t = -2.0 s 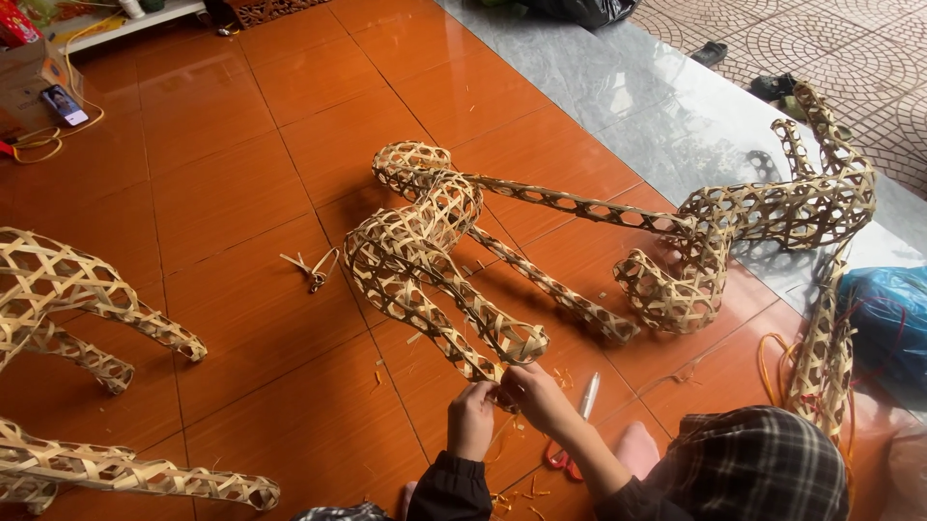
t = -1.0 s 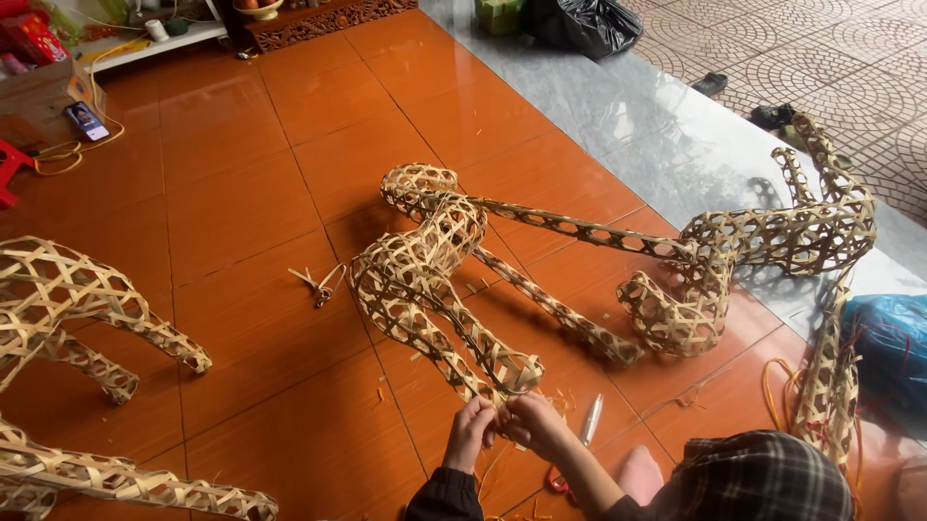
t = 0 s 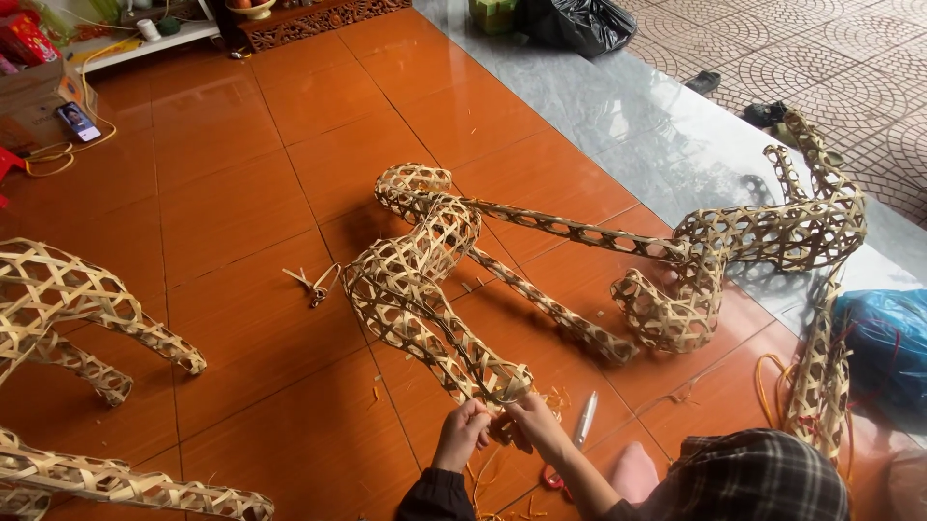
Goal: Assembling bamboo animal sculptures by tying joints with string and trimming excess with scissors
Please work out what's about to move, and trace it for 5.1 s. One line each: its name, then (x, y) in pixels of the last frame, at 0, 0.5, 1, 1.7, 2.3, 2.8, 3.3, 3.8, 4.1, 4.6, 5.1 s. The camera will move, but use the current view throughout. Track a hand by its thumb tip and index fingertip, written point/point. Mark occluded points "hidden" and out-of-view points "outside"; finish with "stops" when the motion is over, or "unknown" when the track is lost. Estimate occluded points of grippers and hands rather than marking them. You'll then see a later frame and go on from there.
right hand: (503, 406)/(500, 416) (500, 414)/(499, 426) (505, 409)/(502, 417) (504, 411)/(503, 418) (504, 406)/(503, 407) (508, 412)/(512, 422) (533, 387)/(530, 393) (565, 372)/(562, 354) (823, 266)/(869, 243) (600, 399)/(596, 391) (489, 412)/(486, 414)

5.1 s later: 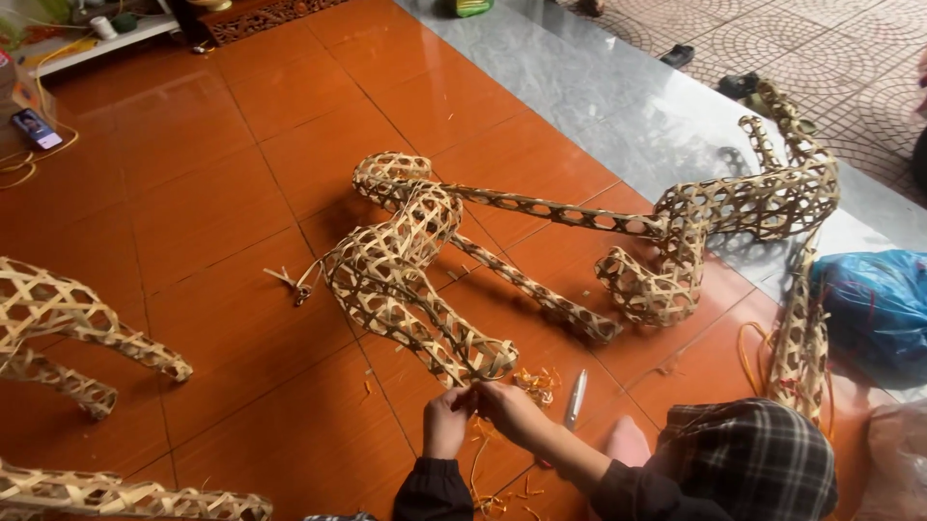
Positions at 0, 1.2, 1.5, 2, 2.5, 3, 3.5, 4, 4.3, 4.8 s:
woven bamboo animal sculpture: (406, 240) (405, 243) (405, 243) (405, 243) (405, 245) (405, 248) (408, 249) (410, 264) (408, 262) (405, 254)
left hand: (476, 396)/(477, 402) (471, 407)/(445, 371) (471, 405)/(443, 372) (468, 406)/(469, 401) (475, 408)/(473, 412) (471, 415)/(471, 425) (480, 413)/(483, 412) (464, 431)/(463, 429) (469, 430)/(475, 424) (472, 421)/(472, 416)
right hand: (473, 402)/(471, 404) (472, 408)/(471, 400) (472, 402)/(479, 408) (481, 403)/(480, 412) (478, 403)/(482, 406) (475, 403)/(475, 406) (488, 407)/(484, 414) (503, 418)/(500, 430) (565, 433)/(568, 433) (553, 429)/(569, 421)

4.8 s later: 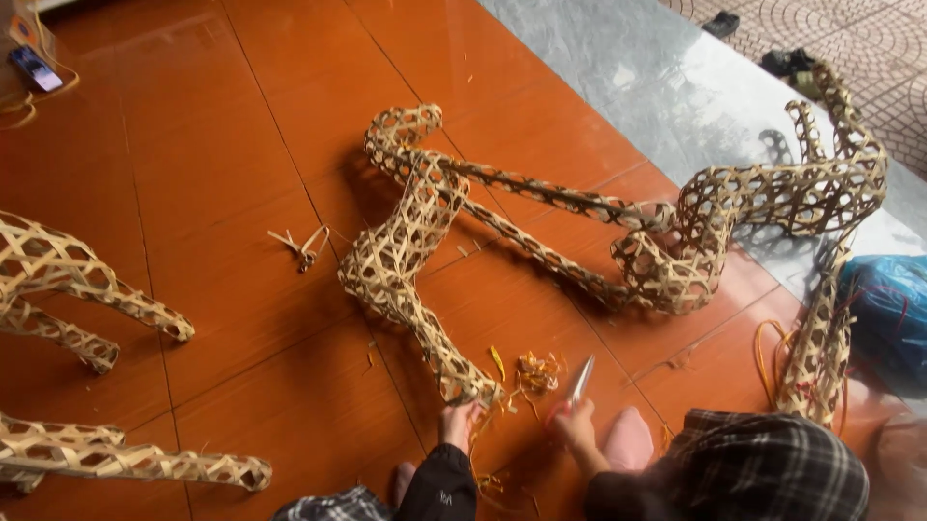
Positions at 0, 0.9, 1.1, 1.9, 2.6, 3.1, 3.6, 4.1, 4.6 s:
woven bamboo animal sculpture: (414, 226) (410, 242) (412, 239) (411, 241) (412, 239) (411, 242) (405, 239) (389, 209) (430, 218)
red-handled scissors: (572, 401) (505, 431) (498, 424) (506, 437) (540, 479) stops
left hand: (473, 401)/(473, 396) (477, 414)/(479, 417) (474, 419)/(477, 421) (472, 444)/(476, 441) (472, 444)/(475, 443) (478, 437)/(479, 438) (439, 411)/(416, 409) (427, 379)/(432, 375) (484, 337)/(499, 318)
right hand: (555, 415)/(572, 408) (503, 446)/(504, 451) (501, 461)/(493, 445) (496, 445)/(502, 439) (484, 425)/(499, 377) (493, 429)/(509, 388) (470, 416)/(467, 365) (469, 392)/(465, 371) (554, 353)/(542, 341)

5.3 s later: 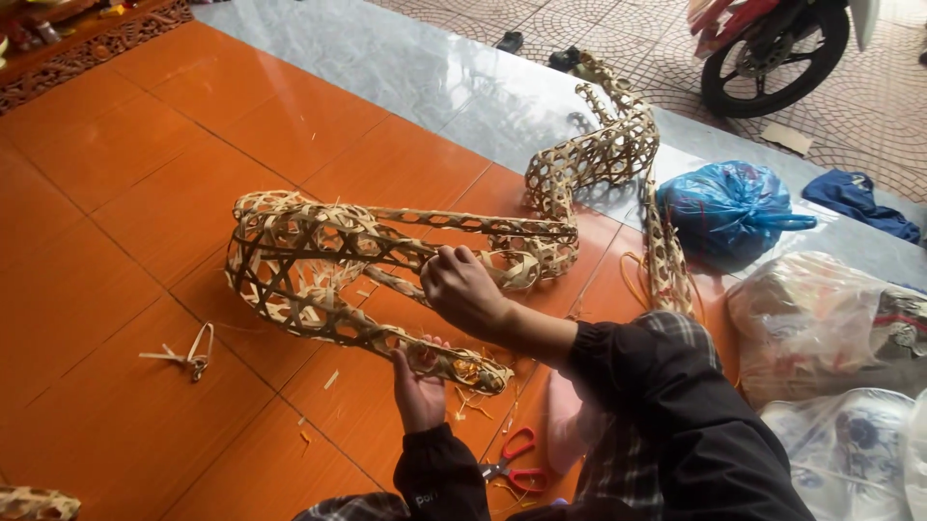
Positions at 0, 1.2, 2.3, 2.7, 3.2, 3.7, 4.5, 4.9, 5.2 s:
woven bamboo animal sculpture: (319, 260) (333, 239) (268, 211) (298, 254) (356, 254) (346, 250) (337, 265) stops
left hand: (393, 352)/(419, 338) (388, 352)/(420, 330) (345, 367)/(317, 374) (318, 398)/(292, 399) (343, 395)/(313, 399) (341, 395)/(316, 408) (331, 414)/(294, 420) stops
right hand: (431, 274)/(436, 273) (468, 352)/(416, 305) (558, 299)/(510, 258) (478, 314)/(471, 284) (469, 324)/(469, 310) (468, 324)/(470, 303) (461, 334)/(471, 301) (465, 322)/(471, 315) (474, 325)/(482, 311)

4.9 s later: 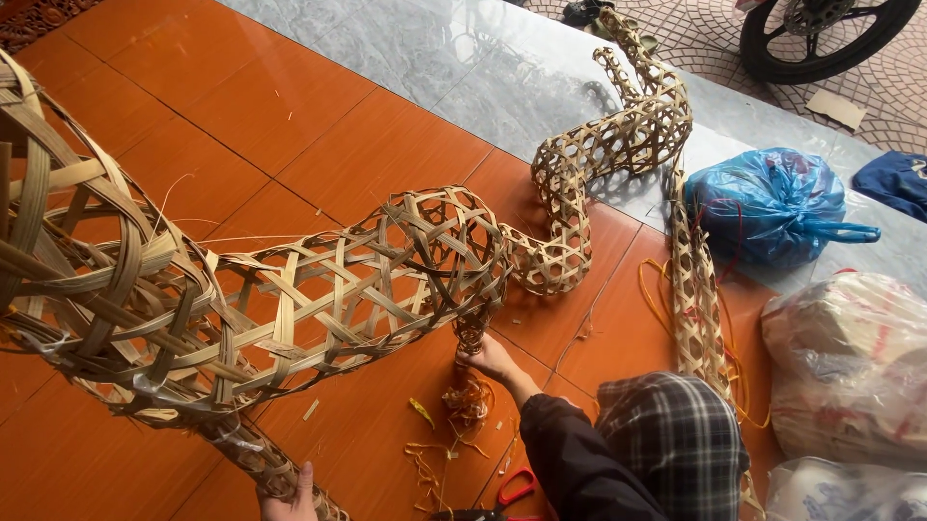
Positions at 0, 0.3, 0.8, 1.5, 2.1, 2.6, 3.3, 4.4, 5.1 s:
woven bamboo animal sculpture: (304, 308) (300, 306) (294, 293) (314, 294) (342, 270) (355, 267) (340, 283) (301, 296) (301, 296)
piece of orange string: hidden hidden hidden hidden hidden hidden hidden (437, 435) (404, 415)
left hand: (306, 462)/(273, 474) (303, 461)/(268, 475) (304, 455)/(275, 469) (322, 460)/(276, 468) (291, 482)/(255, 462) (294, 429)/(278, 417) (285, 427)/(277, 418) outside (389, 440)/(386, 402)
right hand: (457, 354)/(465, 342) (469, 353)/(478, 335) (471, 342)/(471, 320) (472, 362)/(496, 320) (484, 398)/(488, 370) (459, 328)/(492, 286) (462, 323)/(476, 299) (437, 435)/(439, 433) (436, 407)/(432, 399)

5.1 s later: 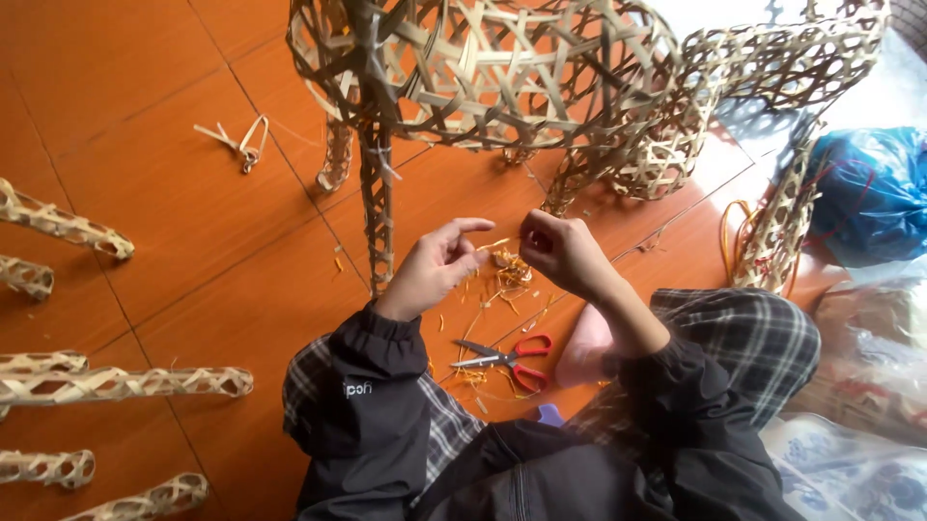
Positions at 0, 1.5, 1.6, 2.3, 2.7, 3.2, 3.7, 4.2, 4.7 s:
piece of orange string: (495, 243) (549, 217) (525, 236) (490, 266) (485, 248) (480, 238) (471, 223) (459, 219) (434, 244)
left hand: (483, 255)/(488, 222) (463, 256)/(468, 226) (470, 260)/(473, 220) (494, 272)/(501, 245) (482, 255)/(485, 244) (468, 239)/(473, 235) (423, 219)/(426, 220) (382, 210)/(390, 212) (430, 232)/(434, 234)
right hand: (520, 251)/(520, 241) (552, 219)/(556, 220) (525, 240)/(524, 241) (487, 277)/(487, 277) (482, 251)/(487, 258) (490, 229)/(490, 237) (517, 219)/(519, 226) (527, 229)/(524, 231) (427, 260)/(421, 222)

